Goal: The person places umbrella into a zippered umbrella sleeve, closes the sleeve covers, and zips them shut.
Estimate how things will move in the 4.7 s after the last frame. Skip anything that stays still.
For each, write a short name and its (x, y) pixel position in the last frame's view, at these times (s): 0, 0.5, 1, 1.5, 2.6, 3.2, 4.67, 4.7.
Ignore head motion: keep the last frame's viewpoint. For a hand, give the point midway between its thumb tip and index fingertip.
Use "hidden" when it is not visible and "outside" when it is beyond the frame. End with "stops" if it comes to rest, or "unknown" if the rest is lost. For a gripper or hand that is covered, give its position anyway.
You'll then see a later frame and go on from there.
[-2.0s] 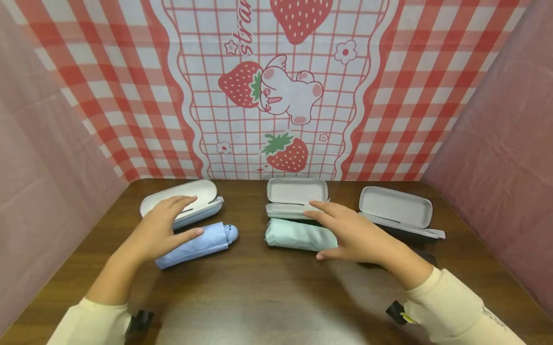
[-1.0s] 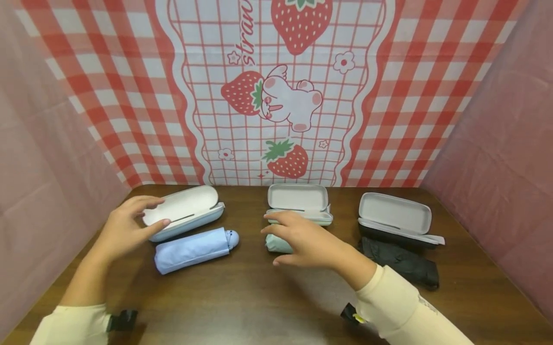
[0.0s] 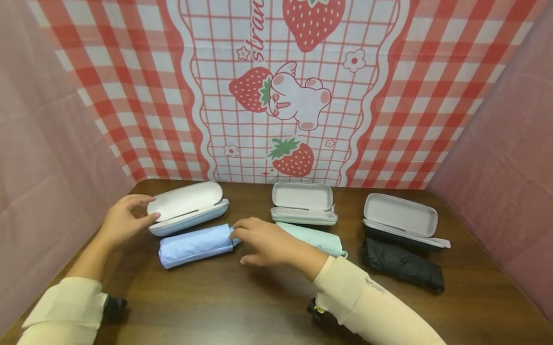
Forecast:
light blue zippered umbrella case: (188, 208) (188, 208) (188, 208) (193, 208) (190, 209) (190, 209) (199, 217) (200, 217)
folded blue umbrella: (200, 246) (200, 246) (200, 246) (200, 246) (208, 251) (217, 253) (221, 228) (221, 228)
left hand: (164, 207) (157, 198) (163, 199) (167, 201) (164, 201) (162, 200) (171, 208) (172, 208)
right hand: (241, 248) (227, 243) (223, 240) (220, 241) (217, 247) (227, 247) (232, 225) (232, 224)

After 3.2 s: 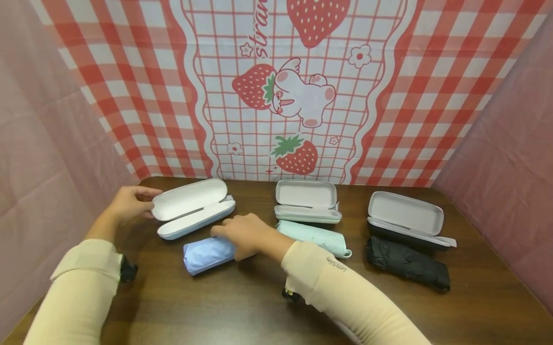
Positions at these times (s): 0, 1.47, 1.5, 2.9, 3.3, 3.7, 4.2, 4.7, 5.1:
light blue zippered umbrella case: (194, 208) (203, 216) (204, 216) (214, 220) (214, 221) (214, 221) (213, 223) (215, 224) (216, 226)
folded blue umbrella: (221, 251) (225, 226) (225, 226) (216, 232) stops
left hand: (166, 198) (175, 206) (175, 206) (183, 206) (184, 206) (184, 206) (185, 211) (184, 215) (190, 226)
right hand: (231, 245) (236, 223) (235, 223) (226, 228) (229, 228) (237, 223) (256, 212) (254, 195) (248, 198)

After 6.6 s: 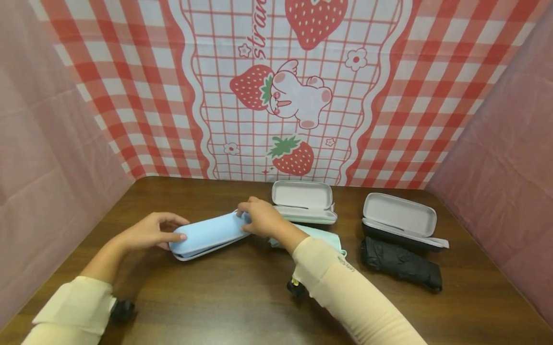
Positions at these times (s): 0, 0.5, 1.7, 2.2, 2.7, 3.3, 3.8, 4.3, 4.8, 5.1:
light blue zippered umbrella case: (211, 236) (213, 238) (214, 241) (216, 243) (214, 245) (216, 246) (219, 247) stops
left hand: (195, 230) (197, 235) (198, 245) (198, 248) (208, 233) (230, 227) stops
right hand: (245, 223) (247, 219) (241, 231) (243, 235) stops

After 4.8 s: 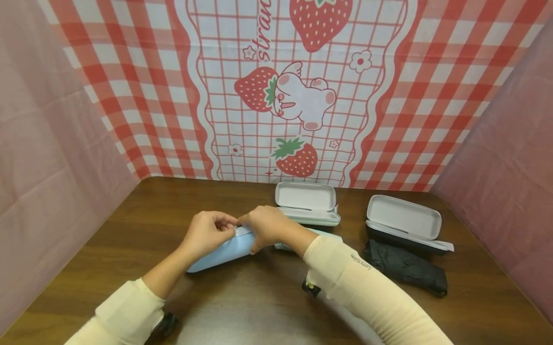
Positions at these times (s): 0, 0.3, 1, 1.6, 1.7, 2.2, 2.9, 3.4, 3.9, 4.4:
light blue zippered umbrella case: (226, 248) (225, 249) (222, 247) (225, 243) (226, 243) (226, 240) (227, 232) stops
left hand: (240, 227) (238, 229) (219, 235) (197, 238) (193, 238) (187, 242) (188, 237) (186, 223) (189, 220) (189, 227)
right hand: (249, 238) (249, 239) (251, 238) (255, 235) (256, 235) (255, 233) (249, 223) (235, 225) stops

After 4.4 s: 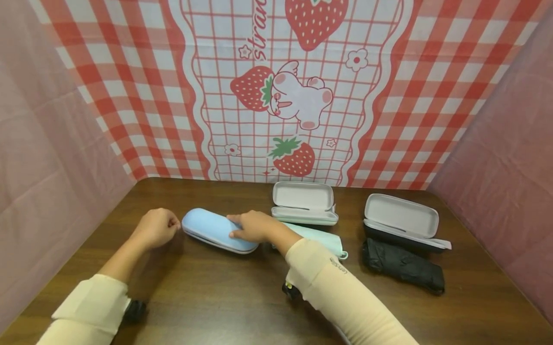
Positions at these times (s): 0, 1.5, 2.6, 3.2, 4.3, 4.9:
light blue zippered umbrella case: (220, 231) (221, 240) (221, 243) (225, 237) (227, 230) (227, 229)
left hand: (185, 228) (212, 228) (213, 229) (198, 233) (187, 232) (191, 243)
right hand: (234, 224) (235, 255) (240, 232) (247, 228) stops

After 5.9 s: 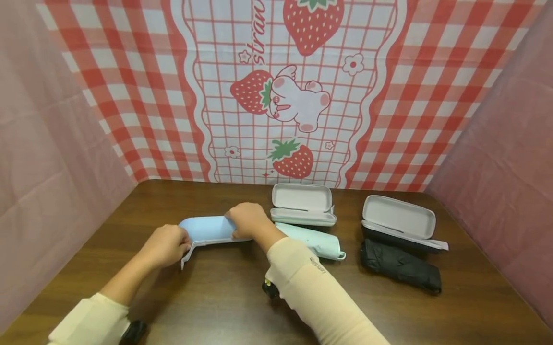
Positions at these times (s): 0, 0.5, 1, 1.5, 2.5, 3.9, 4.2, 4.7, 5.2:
light blue zippered umbrella case: (218, 230) (199, 233) stops
left hand: (195, 247) (176, 253) (172, 255) (200, 242) (252, 219) (278, 197) (278, 196) stops
right hand: (236, 228) (226, 231) (230, 230) (249, 231) (306, 238) (321, 243) stops

